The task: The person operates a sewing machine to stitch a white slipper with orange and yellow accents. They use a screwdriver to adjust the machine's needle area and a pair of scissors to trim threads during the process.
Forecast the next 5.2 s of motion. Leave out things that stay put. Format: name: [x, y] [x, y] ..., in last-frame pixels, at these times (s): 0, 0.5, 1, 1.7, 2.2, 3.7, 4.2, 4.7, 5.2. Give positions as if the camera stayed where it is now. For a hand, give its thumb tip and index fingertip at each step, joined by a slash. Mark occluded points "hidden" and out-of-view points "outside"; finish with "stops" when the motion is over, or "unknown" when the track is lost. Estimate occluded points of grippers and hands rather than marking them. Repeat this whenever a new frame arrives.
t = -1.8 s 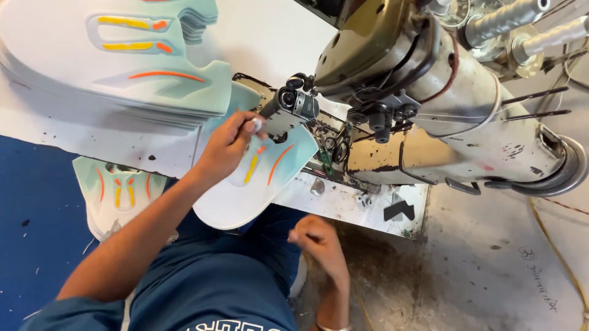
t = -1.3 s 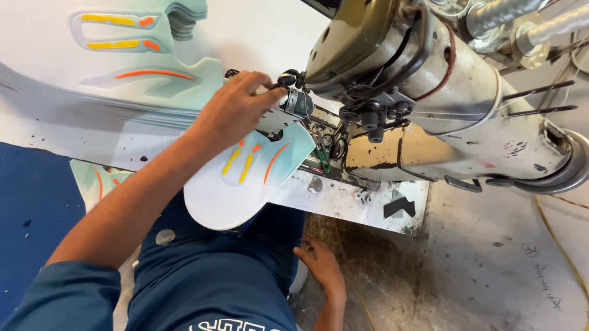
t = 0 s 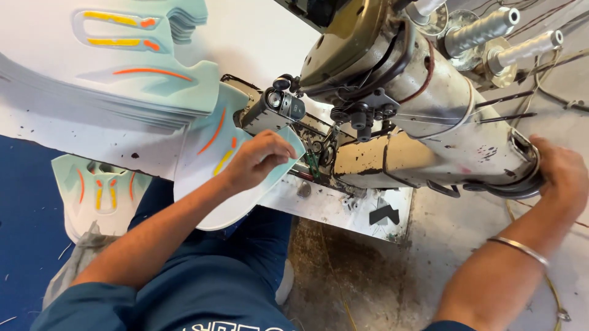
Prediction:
green-handled thread snips: [311, 161] [311, 161] [311, 161] [311, 161] [311, 161] [311, 161] [308, 169] [330, 166] [328, 159]
sewing machine handwheel: [528, 171] [534, 175] [545, 184] stops
left hand: [285, 161]/[288, 158] [276, 166]/[283, 162] [256, 174]/[256, 162] [275, 114]/[277, 95] [271, 143]/[262, 125] [266, 164]/[265, 145] [231, 199]/[238, 190] [223, 204]/[231, 194] [227, 231]/[241, 221]
right hand: [538, 135]/[532, 153] [507, 204]/[500, 185] [357, 164]/[366, 135] [314, 113]/[314, 113] [245, 227]/[243, 224] [228, 255]/[216, 249] [301, 172]/[307, 163] [325, 171]/[327, 168] [268, 167]/[256, 167]

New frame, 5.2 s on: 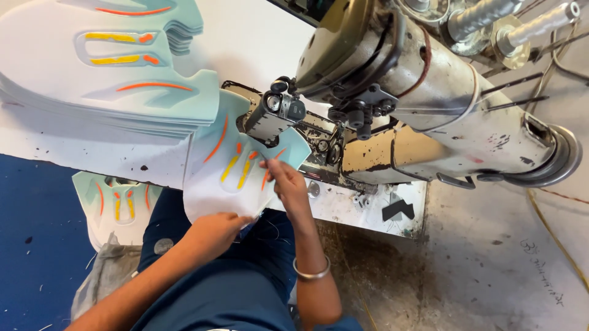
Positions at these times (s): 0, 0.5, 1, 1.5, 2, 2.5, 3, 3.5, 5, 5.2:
green-handled thread snips: [334, 154] [329, 143] [318, 126] [306, 116] [301, 118] [311, 119] [321, 192] [319, 205] [208, 152] [203, 108]
small metal bobbin: [273, 102] [273, 102] [273, 102] hidden hidden hidden hidden [240, 170] [315, 162] [315, 162]
left hand: [238, 229]/[250, 219] [248, 189]/[251, 178] [260, 118]/[259, 98] [269, 115]/[269, 94] [268, 116]/[266, 92] [280, 109]/[276, 101] [182, 119]/[189, 108] [237, 172]/[237, 164] [212, 161]/[215, 150] [212, 127]/[210, 112]
right hand: [274, 164]/[263, 166] [324, 145]/[333, 140] [314, 123]/[327, 118] [300, 115]/[313, 110] [297, 117]/[311, 113] [313, 119]/[328, 116] [322, 191]/[338, 186] [326, 206]/[332, 202] [482, 209]/[462, 197] outside

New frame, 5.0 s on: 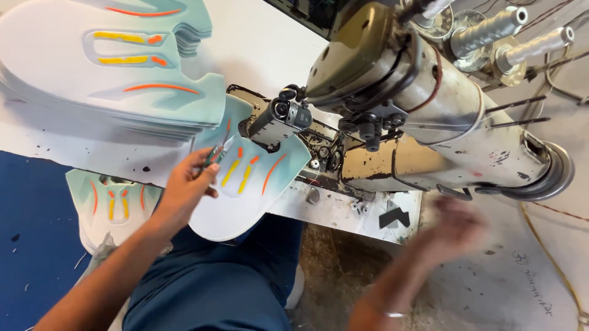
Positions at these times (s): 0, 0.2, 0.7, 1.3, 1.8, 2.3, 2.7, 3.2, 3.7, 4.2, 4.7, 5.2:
green-handled thread snips: [214, 155] [217, 117] [262, 58] [272, 48] [284, 59] [300, 69] [299, 70] [293, 77] stops
sewing machine handwheel: [552, 173] [553, 175] [561, 203] hidden hidden hidden hidden hidden hidden hidden hidden hidden
left hand: [214, 163]/[217, 151] [217, 129]/[215, 113] [258, 63]/[265, 68] [268, 53]/[276, 45] [284, 66]/[282, 62] [294, 76]/[296, 70] [292, 77]/[295, 72] [283, 83]/[298, 72] [272, 92]/[300, 71] [274, 91]/[302, 73] [274, 87]/[300, 67] [271, 89]/[297, 71]
right hand: [479, 223]/[460, 210] [582, 191]/outside [557, 164]/[547, 172] [544, 185]/[538, 214] [517, 159]/[521, 181] [511, 159]/[524, 187] [488, 141]/[494, 170] [491, 139]/[496, 169] [510, 153]/[512, 185] [515, 158]/[523, 191] [517, 156]/[522, 189] [521, 160]/[535, 190]

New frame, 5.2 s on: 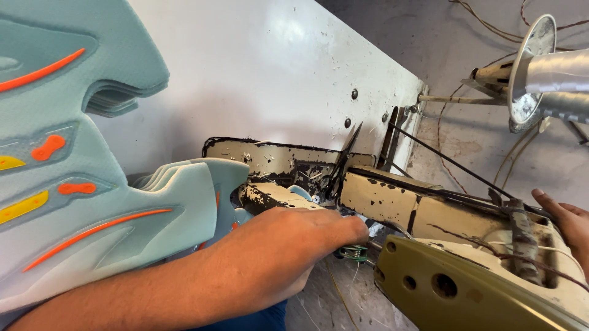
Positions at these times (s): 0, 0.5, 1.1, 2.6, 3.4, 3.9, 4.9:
green-handled thread snips: [352, 253] [353, 254] [340, 259] [320, 226] [311, 239] [308, 232] [329, 238]
left hand: [312, 251]/[363, 236] [308, 251]/[360, 236] [315, 254]/[357, 248] [295, 240]/[322, 218] [284, 250]/[319, 236] [288, 239]/[315, 223] [301, 242]/[325, 223]
right hand: [536, 199]/[531, 220] [538, 211]/[537, 207] [540, 196]/[528, 217] [546, 187]/[543, 212] [543, 187]/[542, 211] [544, 190]/[541, 212] [553, 187]/[549, 212]

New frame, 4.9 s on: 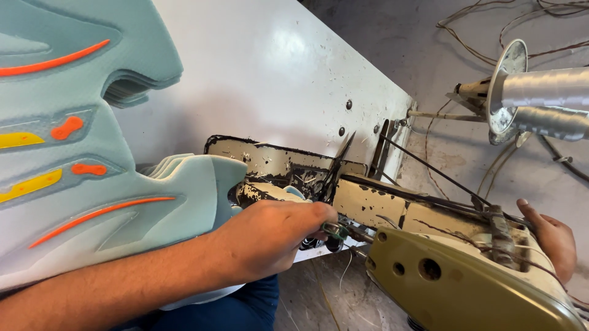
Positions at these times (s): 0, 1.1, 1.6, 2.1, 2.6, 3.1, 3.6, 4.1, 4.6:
green-handled thread snips: [333, 231] [326, 234] [329, 242] [329, 246] [332, 249] [324, 248] [331, 286] [324, 245] [340, 241]
left hand: [307, 234]/[331, 216] [301, 236]/[327, 218] [303, 239]/[330, 225] [302, 241]/[329, 227] [303, 249]/[330, 230] [302, 243]/[326, 232] [322, 272]/[325, 265] [303, 242]/[331, 232] [308, 240]/[338, 220]
right hand: [523, 203]/[519, 226] [525, 206]/[524, 225] [528, 205]/[529, 226] [528, 204]/[527, 226] [528, 204]/[526, 223] [528, 204]/[530, 224] [525, 202]/[524, 226] [528, 199]/[525, 224] [532, 205]/[531, 230]

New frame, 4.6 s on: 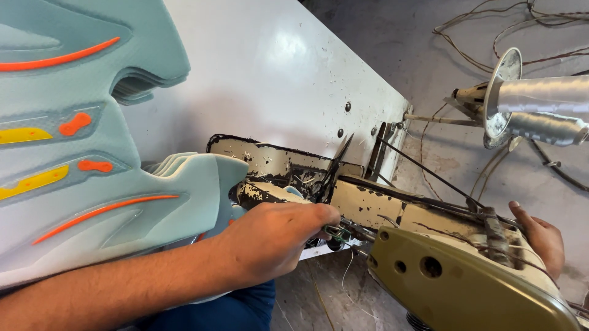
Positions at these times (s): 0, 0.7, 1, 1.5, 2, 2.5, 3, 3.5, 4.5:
green-handled thread snips: [336, 233] [339, 239] [338, 240] [335, 240] [323, 241] [330, 239] [326, 241] [326, 237] [325, 243]
left hand: [304, 232]/[335, 212] [306, 235]/[335, 220] [307, 235]/[334, 221] [304, 237]/[332, 222] [298, 240]/[324, 226] stops

